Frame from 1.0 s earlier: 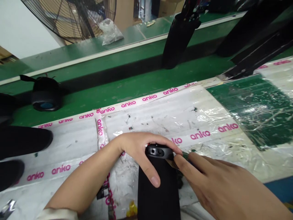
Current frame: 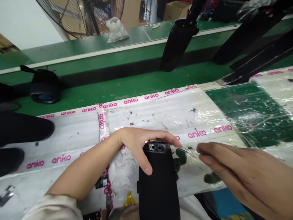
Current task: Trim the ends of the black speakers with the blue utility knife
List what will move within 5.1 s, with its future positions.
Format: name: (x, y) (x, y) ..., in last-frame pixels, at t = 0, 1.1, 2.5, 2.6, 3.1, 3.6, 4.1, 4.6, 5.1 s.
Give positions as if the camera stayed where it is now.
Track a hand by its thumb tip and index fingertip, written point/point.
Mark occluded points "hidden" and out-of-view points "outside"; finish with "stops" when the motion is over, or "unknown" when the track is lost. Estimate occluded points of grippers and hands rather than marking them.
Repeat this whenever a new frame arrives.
black cylindrical speaker: (158, 182) (167, 179) (211, 193) (211, 194) (223, 191) (166, 191) (167, 184) (167, 182) (165, 188)
blue utility knife: (201, 153) (185, 160) (257, 198) (255, 194) (247, 174) (210, 185) (194, 168) stops
left hand: (150, 184)/(183, 150) (166, 187)/(188, 151) (212, 192)/(183, 132) (211, 193)/(184, 132) (209, 180)/(176, 156) (176, 180)/(166, 152) (180, 191)/(165, 152) (185, 190)/(167, 153) (180, 187)/(167, 154)
right hand: (203, 154)/(192, 155) (205, 165)/(184, 162) (213, 187)/(231, 172) (213, 187)/(230, 171) (228, 173)/(224, 158) (206, 182)/(193, 170) (204, 170)/(189, 163) (216, 177)/(193, 174) (206, 171)/(190, 168)

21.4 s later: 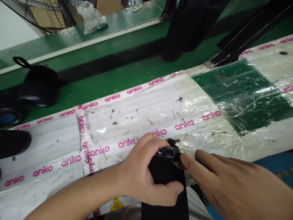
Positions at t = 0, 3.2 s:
left hand: (180, 192)/(176, 146) (179, 201)/(155, 163)

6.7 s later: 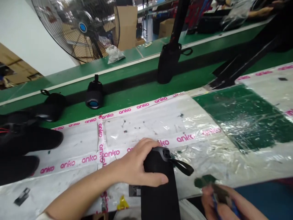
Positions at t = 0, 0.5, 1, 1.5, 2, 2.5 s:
black cylindrical speaker with strap: (159, 188) (144, 179) (142, 181) (142, 185) (142, 184) (144, 187)
blue utility knife: hidden (189, 174) (181, 175) (172, 176) (171, 176) (170, 176)
left hand: (167, 186)/(163, 147) (137, 178)/(143, 148) (138, 180)/(145, 149) (145, 199)/(151, 157) (146, 196)/(152, 157) (153, 196)/(155, 160)

